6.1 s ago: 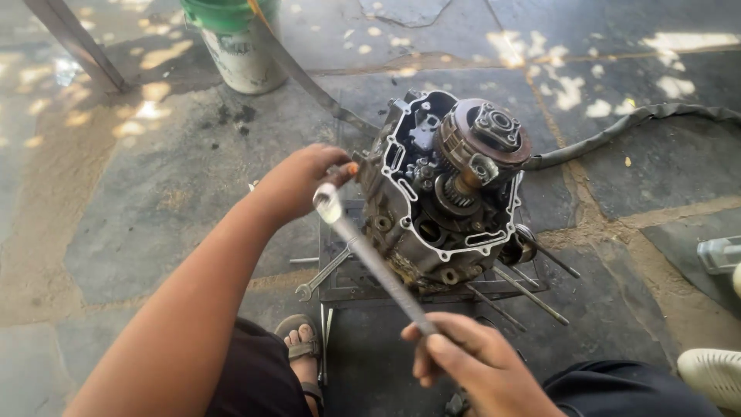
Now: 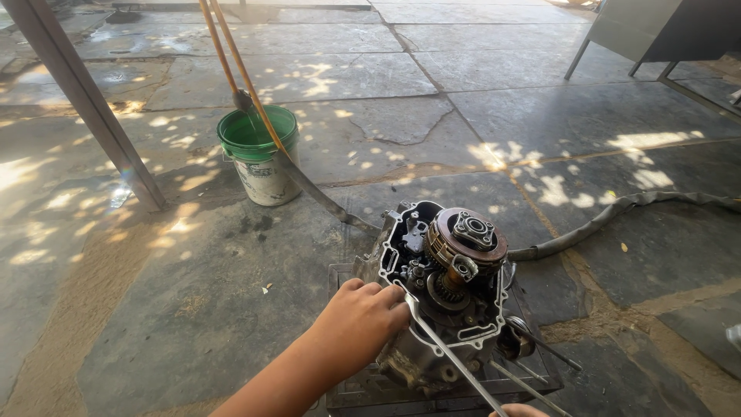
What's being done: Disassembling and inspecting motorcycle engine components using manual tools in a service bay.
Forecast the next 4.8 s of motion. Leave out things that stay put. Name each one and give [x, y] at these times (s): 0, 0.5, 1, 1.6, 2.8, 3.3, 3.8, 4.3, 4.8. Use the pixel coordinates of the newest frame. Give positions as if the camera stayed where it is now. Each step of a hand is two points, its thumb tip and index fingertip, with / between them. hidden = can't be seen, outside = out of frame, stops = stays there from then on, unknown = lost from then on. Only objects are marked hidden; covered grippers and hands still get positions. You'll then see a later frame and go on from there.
long silver ring spanner: hidden hidden [461, 366] [496, 359] [496, 345] [482, 355] [474, 364] [463, 376] [454, 364]
left hand: [393, 329]/[403, 315] [404, 322]/[394, 314] [409, 317]/[392, 305] [397, 305]/[380, 295] [405, 329]/[403, 307] [397, 329]/[395, 312] [388, 320]/[402, 312] [394, 330]/[401, 315] [394, 331]/[398, 313]

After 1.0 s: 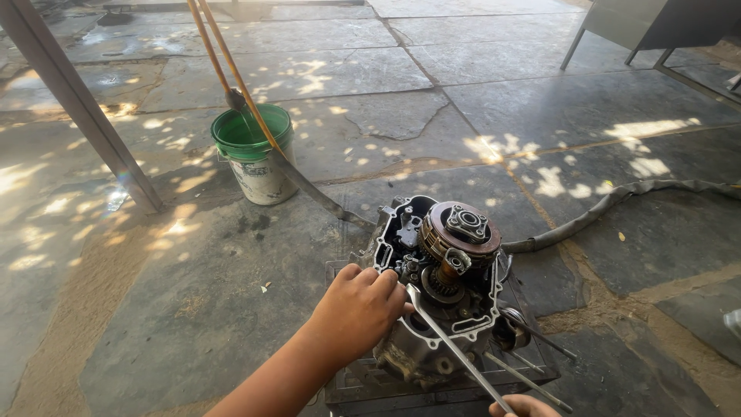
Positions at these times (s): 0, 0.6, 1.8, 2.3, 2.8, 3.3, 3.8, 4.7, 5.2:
long silver ring spanner: [463, 359] [496, 349] [496, 335] [482, 345] [474, 354] [463, 366] [454, 354] [453, 356] [447, 358]
left hand: [409, 309]/[391, 297] [396, 297]/[380, 288] [405, 321]/[402, 299] [397, 321]/[394, 304] [388, 312]/[401, 304] [394, 322]/[400, 307] [394, 323]/[398, 306] [395, 319]/[397, 306] [394, 318]/[392, 306]
right hand: [504, 406]/[503, 403] outside/[531, 414] [537, 416]/[519, 402] outside/[509, 412] outside outside outside/[479, 383] outside/[481, 383] outside/[472, 383]

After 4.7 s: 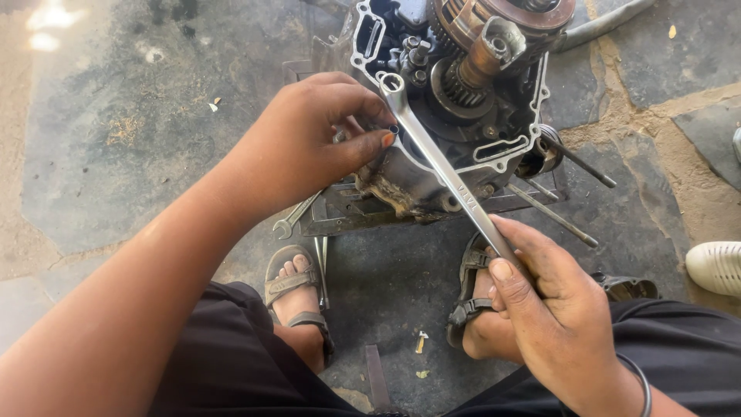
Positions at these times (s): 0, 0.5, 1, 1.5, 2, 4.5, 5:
long silver ring spanner: [461, 191] [453, 194] [461, 190] [453, 195] [487, 170] hidden [446, 190]
left hand: [382, 142]/[386, 122] [382, 141]/[378, 124] [380, 142]/[380, 127] [379, 144]/[378, 128] [378, 144]/[378, 128] [395, 145]/[377, 128] [388, 160]/[386, 123]
right hand: [497, 272]/[495, 223] [489, 273]/[483, 224] [499, 274]/[496, 227] [496, 273]/[488, 230] [527, 263]/[511, 215] unknown

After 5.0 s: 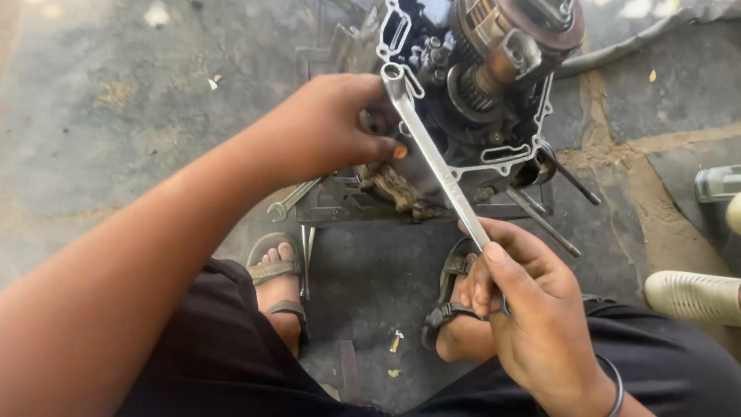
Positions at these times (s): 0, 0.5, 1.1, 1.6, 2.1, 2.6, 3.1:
long silver ring spanner: [450, 188] [494, 164] [449, 187] [492, 161] [588, 148] [562, 166] [457, 169]
left hand: [394, 152]/[396, 114] [400, 150]/[386, 89] [360, 4]/[353, 2] outside [377, 2]/outside [382, 9]/outside outside
right hand: [499, 250]/[471, 222] [530, 254]/[500, 220] [483, 249]/[460, 255] [517, 254]/[493, 266] [576, 225]/[546, 251] [525, 244]/[508, 243] [497, 231]/[502, 219]

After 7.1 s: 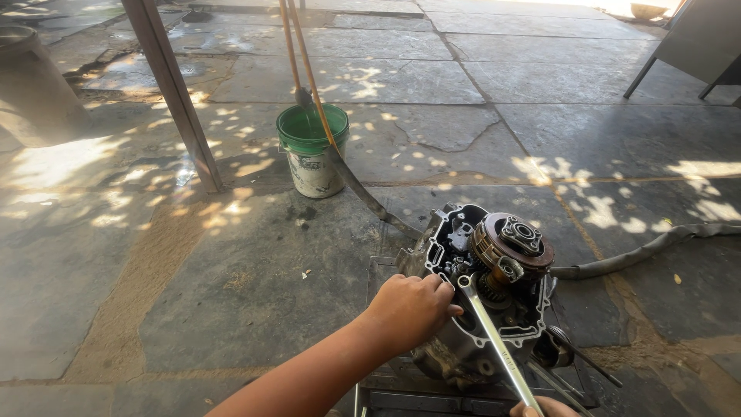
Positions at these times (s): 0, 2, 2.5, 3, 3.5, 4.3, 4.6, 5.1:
long silver ring spanner: [505, 357] [510, 360] [503, 358] [495, 355] [491, 346] [492, 338] [477, 356] [473, 343]
left hand: [460, 312]/[438, 301] [453, 305]/[441, 304] [449, 307]/[441, 304] [446, 302]/[442, 308] [449, 301]/[441, 294] [432, 284]/[428, 300] [402, 247]/[406, 268] [382, 230]/[393, 245]

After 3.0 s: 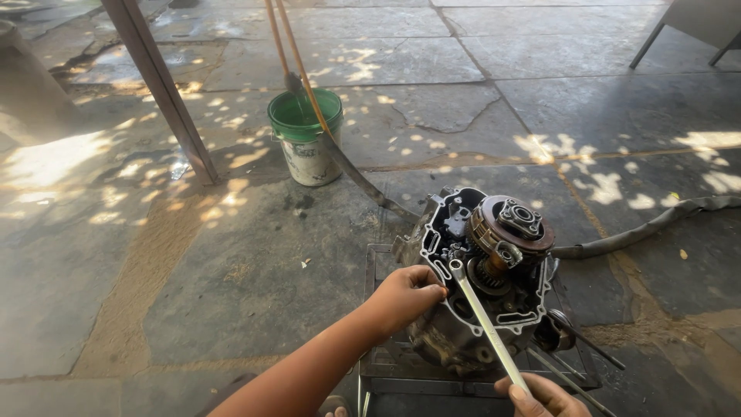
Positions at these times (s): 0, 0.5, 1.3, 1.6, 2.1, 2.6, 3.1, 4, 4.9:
long silver ring spanner: [497, 343] [492, 333] [492, 327] [476, 346] [473, 333] [557, 300] [541, 317] [524, 302] [523, 314]
left hand: [445, 291]/[441, 297] [448, 290]/[440, 283] [429, 273]/[426, 289] [398, 236]/[403, 257] [377, 219]/[389, 235] [424, 267]/[425, 264] [452, 309]/[444, 300] [443, 299]/[442, 292] [446, 294]/[459, 292]
right hand: [513, 380]/[510, 384] [510, 373]/[502, 378] [515, 378]/[499, 381] [520, 401]/[493, 416] [514, 397]/outside [574, 373]/[551, 398] [569, 377]/[551, 397] [551, 357]/[538, 379] [547, 369]/[535, 392]

